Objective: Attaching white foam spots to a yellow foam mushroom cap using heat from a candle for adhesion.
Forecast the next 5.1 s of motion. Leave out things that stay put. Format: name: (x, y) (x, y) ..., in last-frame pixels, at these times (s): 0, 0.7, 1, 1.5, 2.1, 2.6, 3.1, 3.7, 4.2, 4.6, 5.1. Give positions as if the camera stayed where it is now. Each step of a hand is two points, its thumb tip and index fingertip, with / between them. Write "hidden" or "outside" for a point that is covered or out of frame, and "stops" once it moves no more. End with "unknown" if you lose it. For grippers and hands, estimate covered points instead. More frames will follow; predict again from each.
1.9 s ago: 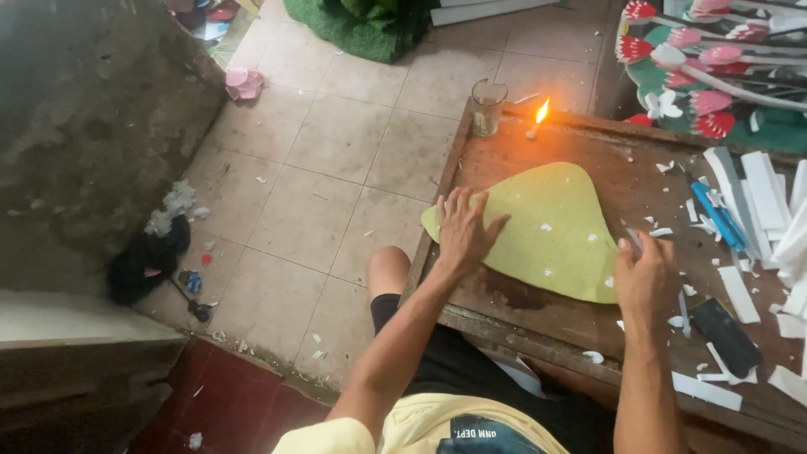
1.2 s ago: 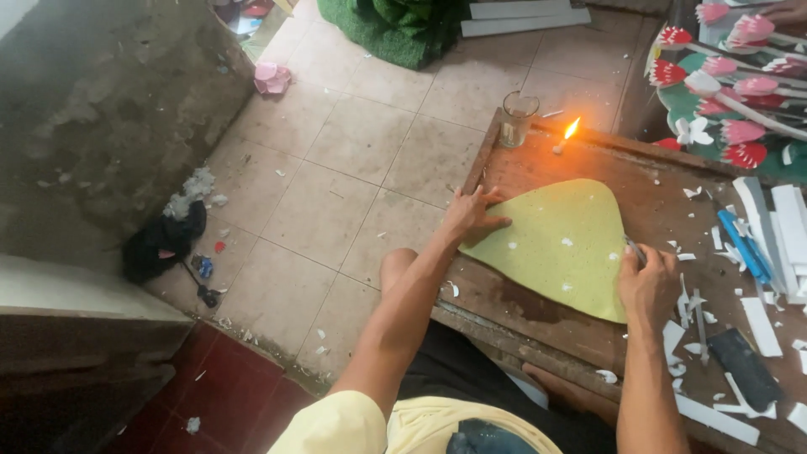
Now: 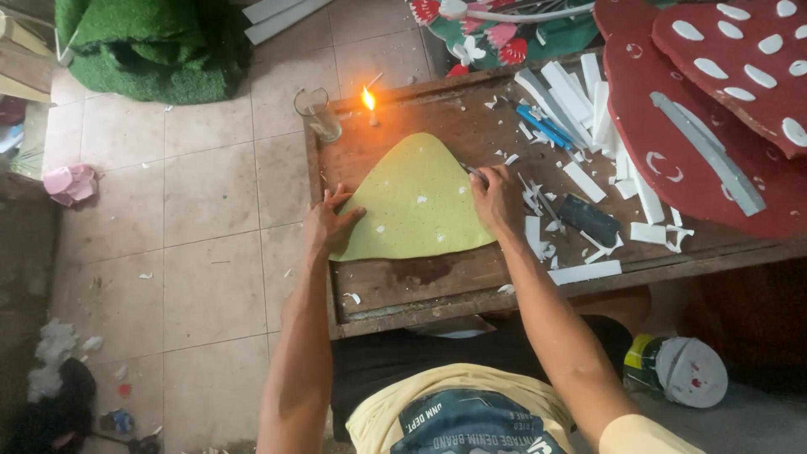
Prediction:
yellow foam mushroom cap: (414, 206) (408, 209) (397, 210) (397, 211) (398, 210) (398, 211) (398, 211) (397, 210) (401, 211) (414, 207) (435, 203)
translucent glue stick: (473, 173) (407, 107) (384, 104) (386, 108) (386, 104) (385, 108) (384, 109) (383, 106) (384, 107) (387, 103) (474, 137)
right hand: (471, 178)/(476, 175) (410, 105)/(406, 106) (392, 107)/(392, 113) (395, 112)/(395, 109) (395, 106)/(397, 105) (394, 107)/(396, 114) (394, 108)/(395, 114) (391, 108)/(394, 108) (388, 102)/(390, 104) (397, 107)/(401, 116) (482, 140)/(488, 137)

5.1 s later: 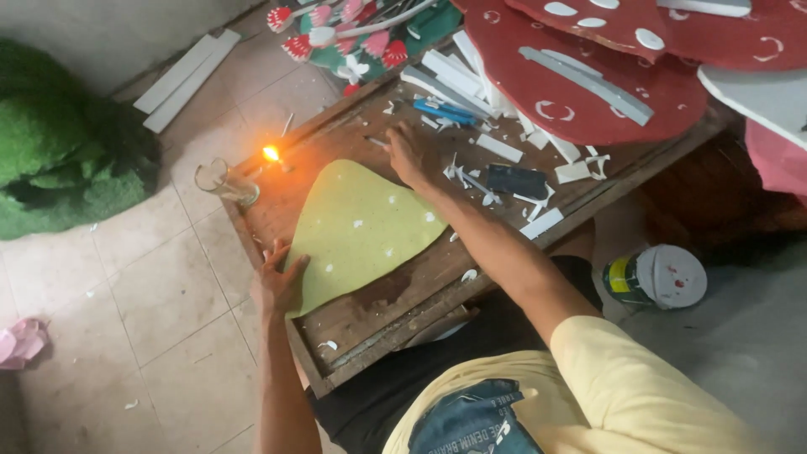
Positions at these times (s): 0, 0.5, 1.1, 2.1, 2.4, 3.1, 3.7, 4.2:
red foam mushroom with white spots and grey stem: (593, 18) (593, 18) (576, 19) (451, 30) (408, 52) (368, 86) (373, 93) (372, 96)
left hand: (310, 258)/(295, 245) (301, 261)/(292, 245) (300, 265)/(291, 249) (302, 258)/(287, 247) (342, 202)/(315, 185) (334, 216)/(319, 194) (336, 215)/(323, 192) (329, 216)/(317, 192)
right hand: (387, 144)/(392, 139) (660, 59)/(651, 86) (634, 55)/(631, 56) (427, 126)/(441, 105) (397, 165)/(411, 144) (422, 153)/(450, 134) (417, 134)/(440, 133) (409, 163)/(425, 141)

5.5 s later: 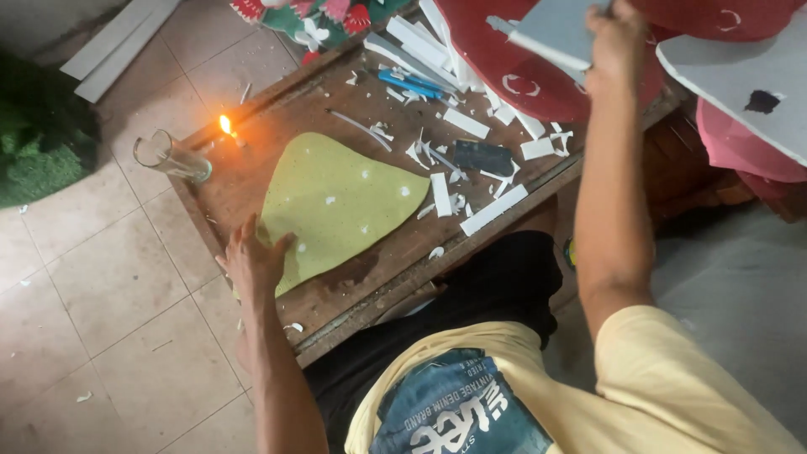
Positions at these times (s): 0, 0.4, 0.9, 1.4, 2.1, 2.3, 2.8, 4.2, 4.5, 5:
yellow foam mushroom cap: (330, 204) (315, 205) (327, 198) (323, 195) (336, 145) (331, 142) (326, 150) stops
red foam mushroom with white spots and grey stem: (656, 13) outside stops
blue craft knife: (410, 84) (410, 84) (410, 84) (410, 84) (410, 84) (410, 84) (410, 84) (394, 77) (376, 63) (422, 42)
short white foam strip: (441, 194) (441, 194) (441, 194) (441, 194) (441, 194) (441, 194) (441, 194) (311, 240) (352, 215) (410, 199)
left hand: (291, 239)/(255, 217) (321, 284)/(275, 232) (309, 277)/(263, 234) (305, 277)/(258, 236) (318, 220)/(263, 178) (313, 206)/(273, 178) (366, 237)/(372, 239) (301, 258)/(299, 244) (342, 229)/(338, 211) (342, 238)/(327, 220)
right hand: (594, 12)/outside (536, 60)/(539, 55) (431, 179)/(439, 164) (355, 101)/(363, 99) (372, 61)/(385, 62) (441, 123)/(442, 118) (455, 152)/(457, 149) (422, 84)/(421, 74) (407, 73)/(401, 61) (433, 53)/(449, 32)

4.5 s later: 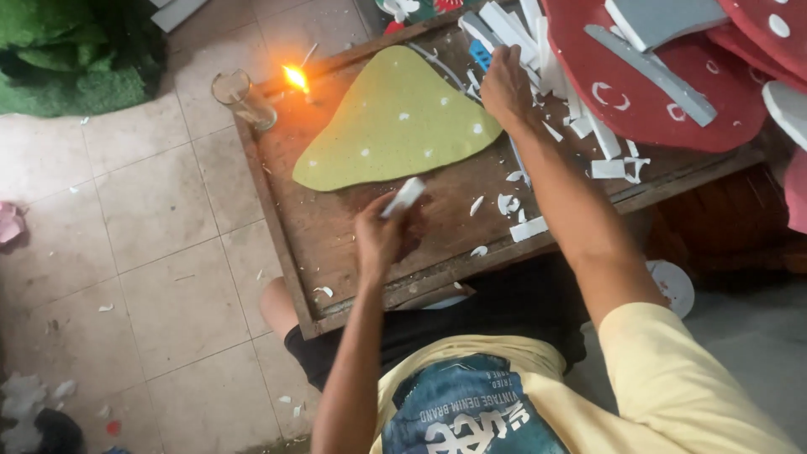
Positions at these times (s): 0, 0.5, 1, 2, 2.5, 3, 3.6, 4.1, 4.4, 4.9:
blue craft knife: (480, 55) (526, 47) (515, 86) (473, 205) (419, 216) (388, 228) (377, 227) (380, 231) (384, 233) (402, 195)
short white foam strip: (403, 198) (464, 198) stops
long white foam strip: hidden hidden hidden (421, 188) (347, 223) (348, 220) (335, 230) (334, 229) (334, 227) (362, 232)
left hand: (403, 206)/(402, 188) (400, 215)/(389, 194) (393, 215)/(385, 202) (347, 202)/(371, 198) (336, 233)/(335, 229) (360, 229)/(346, 209) (362, 226)/(365, 217) (361, 222)/(364, 215) (358, 223)/(364, 213) (388, 230)/(374, 199)
right hand: (498, 74)/(497, 61) (528, 62)/(550, 45) (516, 101)/(524, 96) (486, 186)/(466, 172) (418, 231)/(426, 206) (398, 241)/(395, 216) (389, 244)/(386, 222) (394, 253)/(390, 230) (398, 252)/(394, 226) (390, 220)/(401, 194)

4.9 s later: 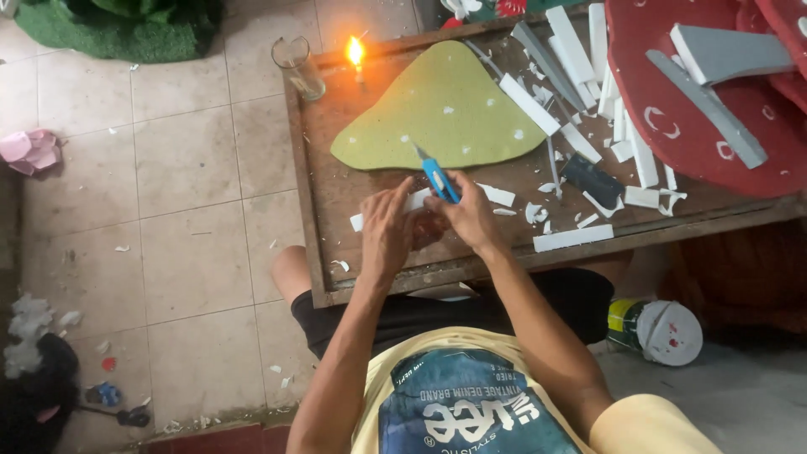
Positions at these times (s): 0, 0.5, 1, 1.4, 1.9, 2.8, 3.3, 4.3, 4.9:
blue craft knife: (438, 178) (425, 184) (429, 215) (389, 207) (389, 206) (394, 216) (414, 210) (365, 212) (357, 182)
long white foam strip: (393, 208) (363, 212) (373, 204) (371, 201) (371, 200) (376, 200) (361, 209) (360, 200) (344, 208)
left hand: (417, 210)/(410, 177) (350, 220)/(347, 212) (361, 212)/(358, 206) (369, 219)/(365, 202) (377, 213)/(367, 196) (374, 210)/(376, 204) (351, 215)/(344, 205) (357, 216)/(354, 209) (355, 211)/(342, 199)
right hand: (421, 202)/(434, 179) (417, 197)/(427, 186) (432, 232)/(435, 211) (405, 237)/(395, 206) (407, 237)/(395, 208) (413, 247)/(400, 219) (427, 227)/(422, 200) (391, 237)/(371, 211) (362, 200)/(360, 179)

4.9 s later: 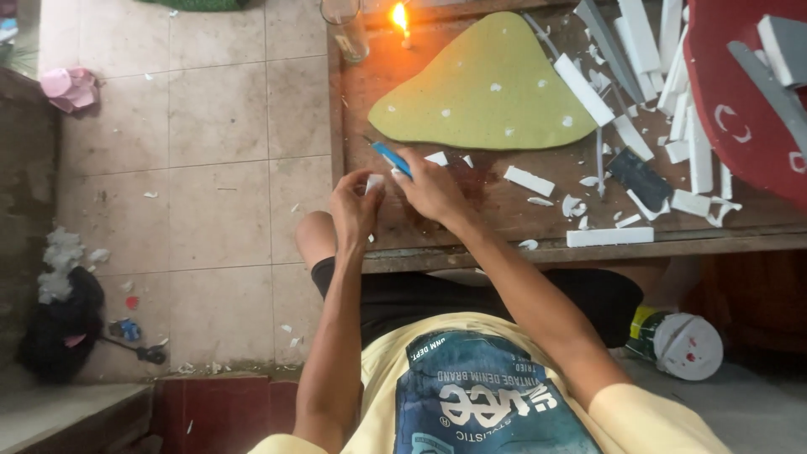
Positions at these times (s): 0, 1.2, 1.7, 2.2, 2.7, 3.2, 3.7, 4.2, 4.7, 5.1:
blue craft knife: (392, 159) (409, 162) (404, 163) (403, 166) (404, 166) (403, 168) (404, 172) (405, 163) (401, 160) (428, 170)
long white foam strip: (375, 184) (397, 167) (394, 166) (393, 166) (391, 161) (389, 163) (384, 160) stops
small white foam block: (436, 159) hidden hidden (463, 167) stops
left hand: (386, 188)/(373, 175) (399, 167)/(392, 161) (394, 168)/(389, 161) (392, 166)/(389, 160) (395, 168)/(388, 162) (393, 168)/(385, 160) (387, 163)/(378, 158) (388, 161)/(379, 152) (389, 160)/(378, 151) (383, 154)/(373, 150)
right hand: (396, 177)/(395, 156) (428, 172)/(413, 158) (419, 174)/(412, 163) (414, 180)/(413, 173) (421, 182)/(415, 174) (414, 183)/(411, 174) (412, 189)/(412, 177) (422, 178)/(411, 164) (412, 178)/(410, 172) (442, 185)/(434, 175)

